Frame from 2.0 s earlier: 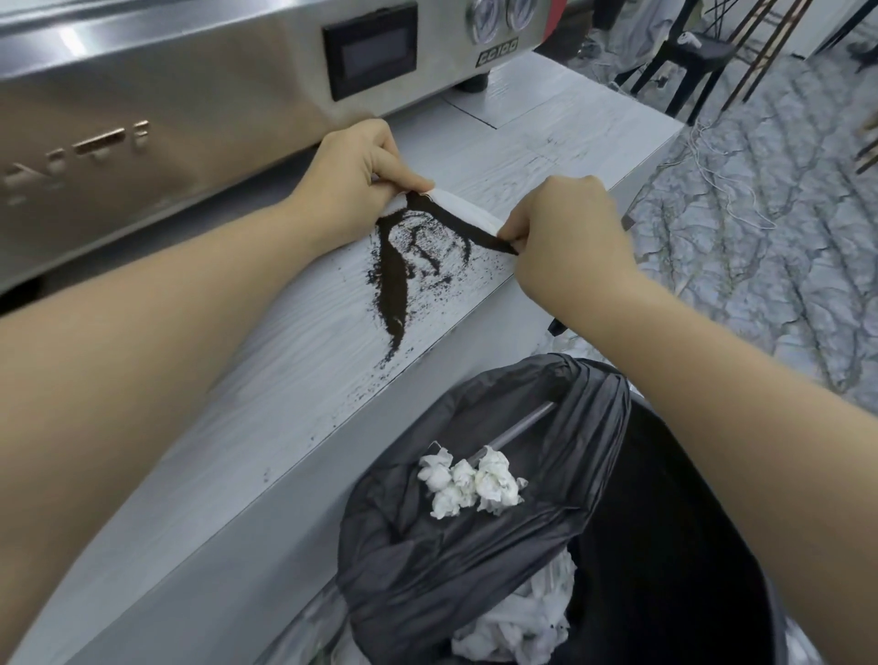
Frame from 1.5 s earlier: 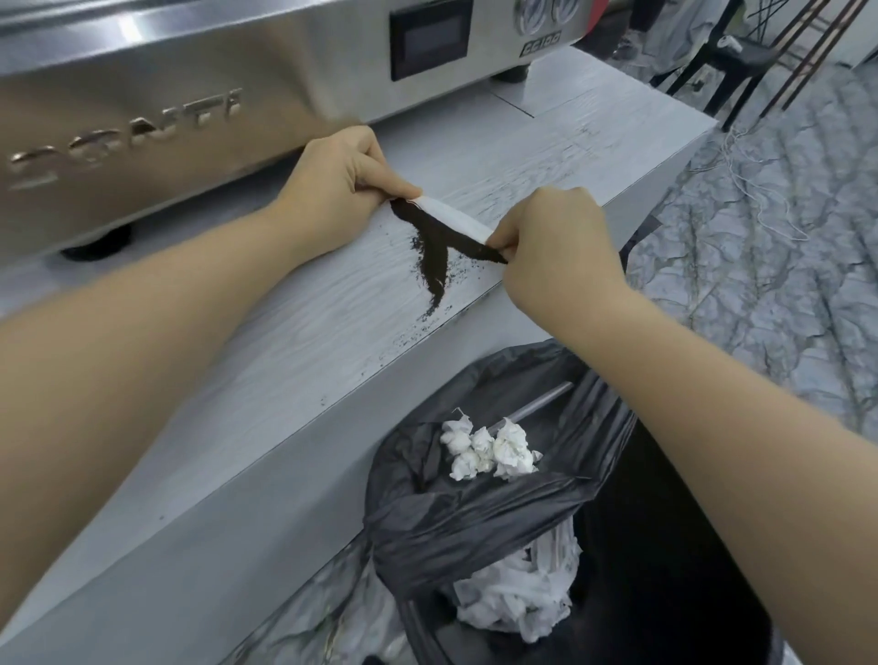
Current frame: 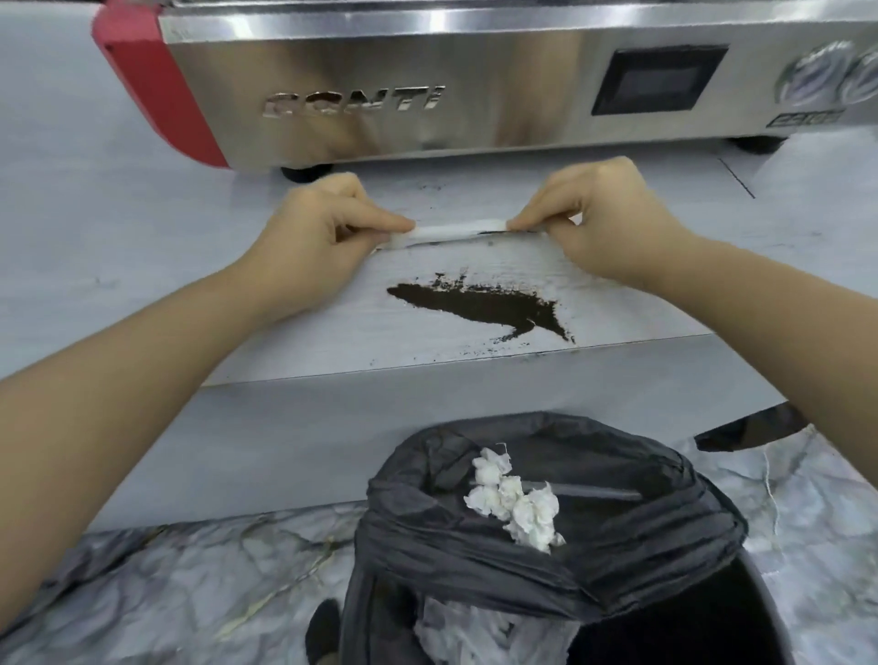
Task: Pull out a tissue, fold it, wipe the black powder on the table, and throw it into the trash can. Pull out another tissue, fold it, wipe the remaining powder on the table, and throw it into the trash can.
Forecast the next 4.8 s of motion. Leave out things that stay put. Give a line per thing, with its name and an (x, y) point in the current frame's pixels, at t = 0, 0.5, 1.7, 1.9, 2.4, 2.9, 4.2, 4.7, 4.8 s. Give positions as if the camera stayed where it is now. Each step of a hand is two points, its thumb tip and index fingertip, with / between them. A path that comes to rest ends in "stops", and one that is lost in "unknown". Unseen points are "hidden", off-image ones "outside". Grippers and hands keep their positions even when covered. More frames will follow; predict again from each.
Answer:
first folded white tissue: (460, 230) (482, 272) (535, 496) (532, 495) (536, 497) (521, 549) hidden hidden hidden
left hand: (386, 232)/(413, 220) (401, 284)/(435, 276) (484, 501)/(480, 488) (483, 505)/(462, 511) (497, 509)/(504, 459) (465, 586)/(467, 527) outside outside outside
right hand: (547, 218)/(511, 223) (580, 266)/(541, 271) (626, 512)/(590, 494) (617, 511)/(594, 490) (596, 527)/(583, 491) (575, 594)/(554, 519) outside outside outside

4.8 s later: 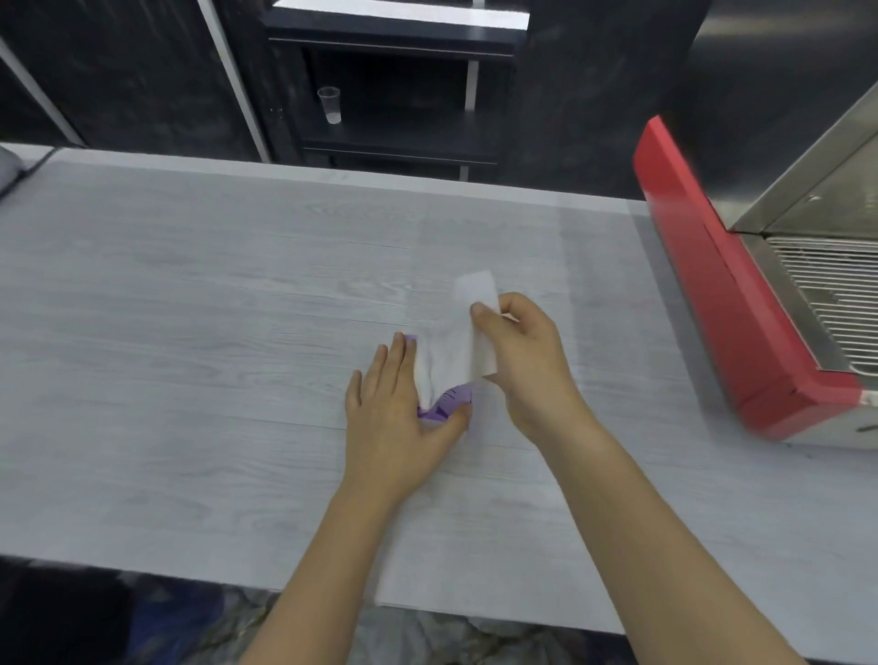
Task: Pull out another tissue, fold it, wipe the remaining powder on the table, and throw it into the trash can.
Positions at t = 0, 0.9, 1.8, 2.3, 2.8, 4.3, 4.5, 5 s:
second folded white tissue: (460, 336) (632, 470) (634, 467) (697, 426) (700, 416) (599, 481) (647, 513) outside
purple tissue pack: (436, 383) (412, 375) stops
left hand: (467, 403)/(406, 333) (569, 463)/(596, 450) (592, 453)/(599, 446) (665, 393)/(680, 383) (665, 387)/(680, 385) (536, 502)/(569, 482) (593, 554)/(620, 520) (846, 621)/(873, 597)
right hand: (475, 308)/(477, 326) (709, 453)/(694, 438) (683, 491)/(684, 487) (753, 470)/(747, 457) (735, 456)/(733, 448) (658, 469)/(624, 462) (699, 486)/(664, 487) outside

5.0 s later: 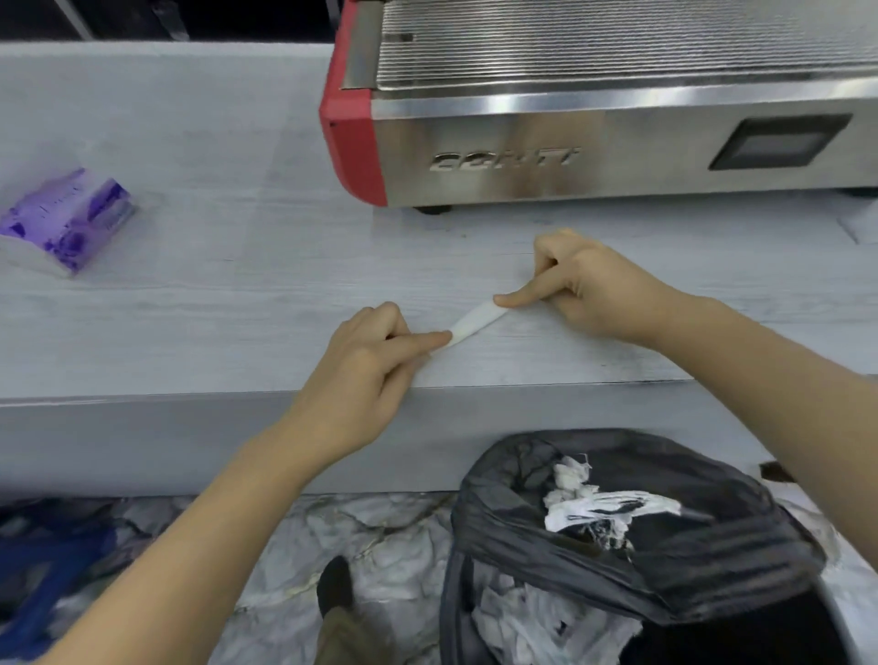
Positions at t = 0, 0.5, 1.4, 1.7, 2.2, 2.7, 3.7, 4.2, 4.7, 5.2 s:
second folded white tissue: (475, 322) (572, 329) (480, 238) (509, 274) (591, 284) (595, 228) (630, 338) (697, 236) (713, 238) (751, 337)
left hand: (419, 350)/(449, 327) (519, 339)/(542, 329) (425, 233)/(442, 224) (451, 275)/(469, 267) (526, 291)/(553, 282) (545, 215)/(571, 206) (547, 337)/(589, 336) (626, 235)/(666, 227) (642, 226)/(689, 228) (657, 317)/(720, 327)
right hand: (533, 290)/(495, 293) (633, 310)/(604, 306) (539, 235)/(514, 234) (567, 268)/(541, 269) (653, 278)/(634, 278) (653, 219)/(655, 219) (701, 337)/(673, 338) (753, 226)/(739, 216) (774, 232)/(747, 231) (824, 341)/(794, 338)

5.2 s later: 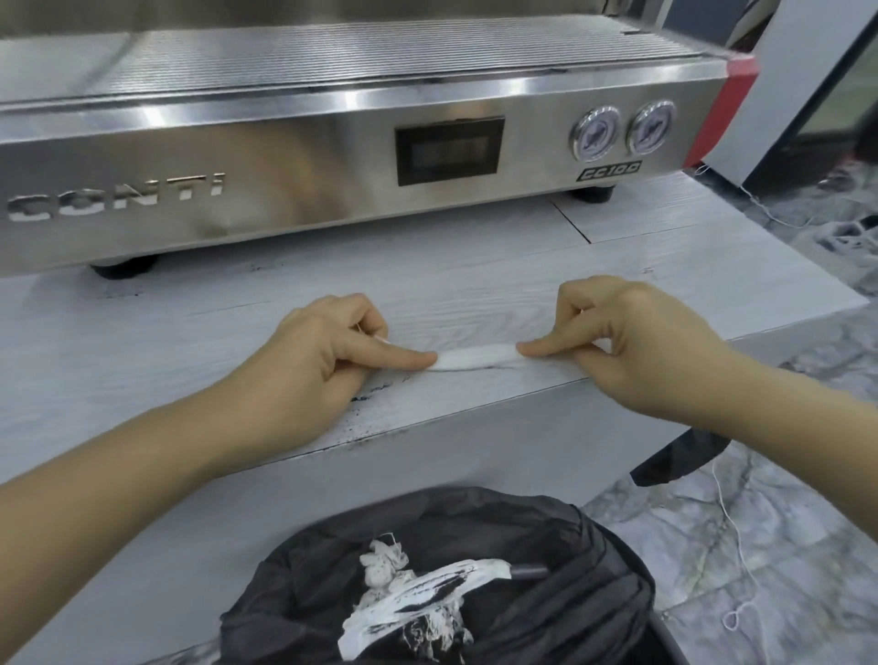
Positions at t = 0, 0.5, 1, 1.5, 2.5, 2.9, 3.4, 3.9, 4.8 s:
second folded white tissue: (476, 358) (525, 254) (539, 254) (618, 237) (584, 311) (396, 350) (316, 370) (646, 277) (779, 248)
left hand: (379, 355)/(436, 354) (460, 255)/(472, 246) (495, 247)/(497, 252) (579, 236)/(587, 232) (520, 284)/(552, 289) (347, 323)/(362, 319) (253, 344)/(263, 342) (587, 262)/(586, 266) (730, 220)/(727, 218)
right hand: (548, 347)/(518, 351) (591, 239)/(578, 233) (583, 249)/(581, 254) (664, 226)/(655, 225) (646, 325)/(613, 323) (459, 379)/(449, 376) (389, 393)/(377, 391) (719, 280)/(715, 285) (845, 269)/(839, 271)

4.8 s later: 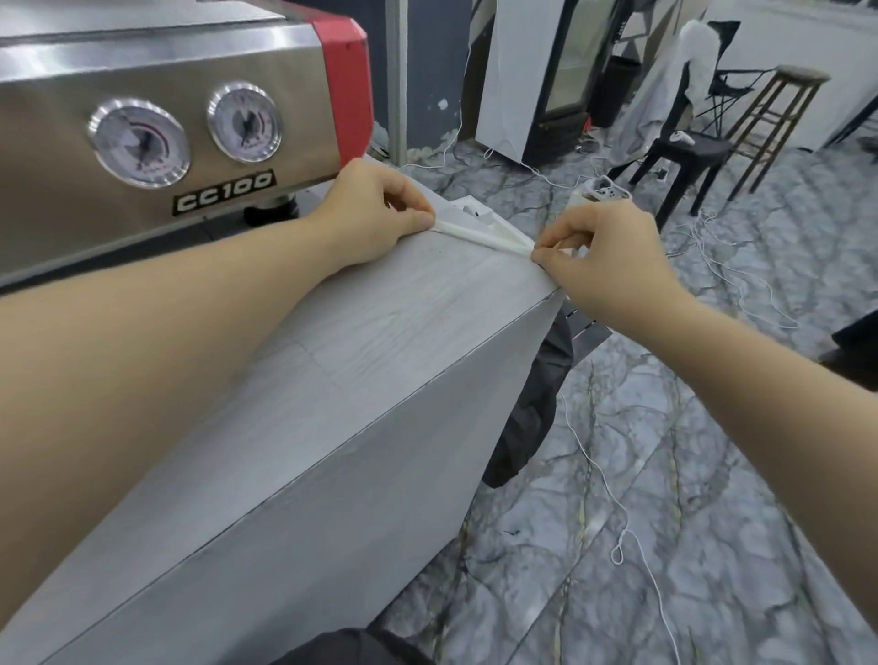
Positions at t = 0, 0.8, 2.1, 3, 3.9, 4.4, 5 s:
second folded white tissue: (483, 237) (458, 253) outside outside hidden outside hidden
left hand: (429, 216)/(429, 215) (428, 242)/(424, 234) outside outside unknown
right hand: (542, 247)/(539, 249) (490, 261)/(493, 262) outside outside outside outside outside

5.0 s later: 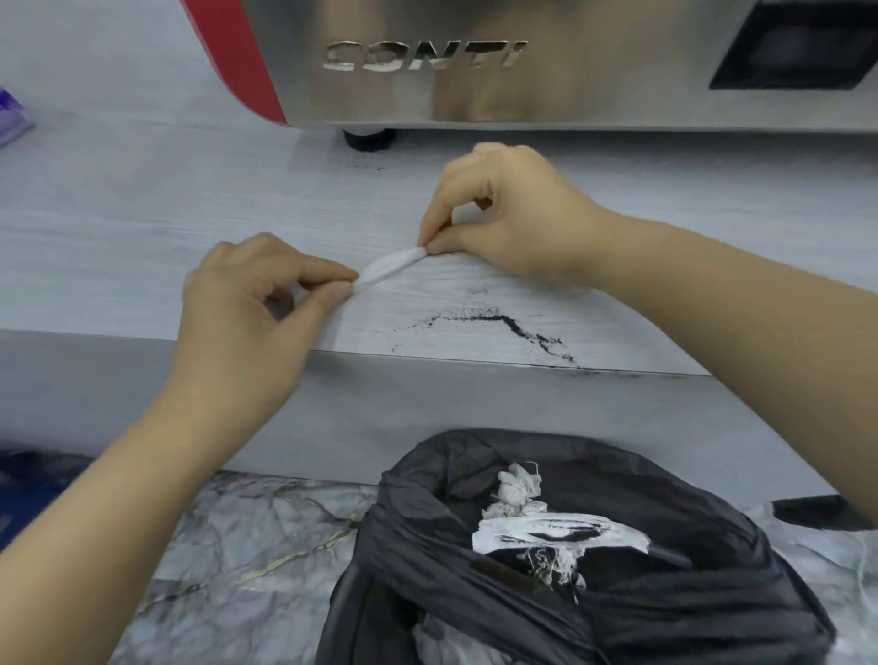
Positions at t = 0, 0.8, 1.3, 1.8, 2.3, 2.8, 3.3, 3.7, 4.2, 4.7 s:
second folded white tissue: (390, 266) (628, 407) (647, 315) (624, 216) (594, 385) (601, 279) (518, 182) (532, 182) (524, 168) (441, 247)
left hand: (353, 278)/(361, 273) (570, 430)/(586, 423) (583, 310)/(587, 306) (580, 207)/(586, 201) (540, 368)/(552, 367) (532, 274)/(544, 270) (477, 167)/(480, 162) (469, 175)/(497, 160) (474, 178)/(489, 149) (366, 270)/(401, 234)
right hand: (425, 247)/(420, 240) (687, 384)/(678, 392) (714, 308)/(707, 315) (668, 207)/(665, 209) (656, 410)/(653, 419) (669, 275)/(666, 281) (568, 173)/(559, 172) (591, 177)/(558, 176) (573, 176)/(547, 170) (503, 254)/(484, 253)

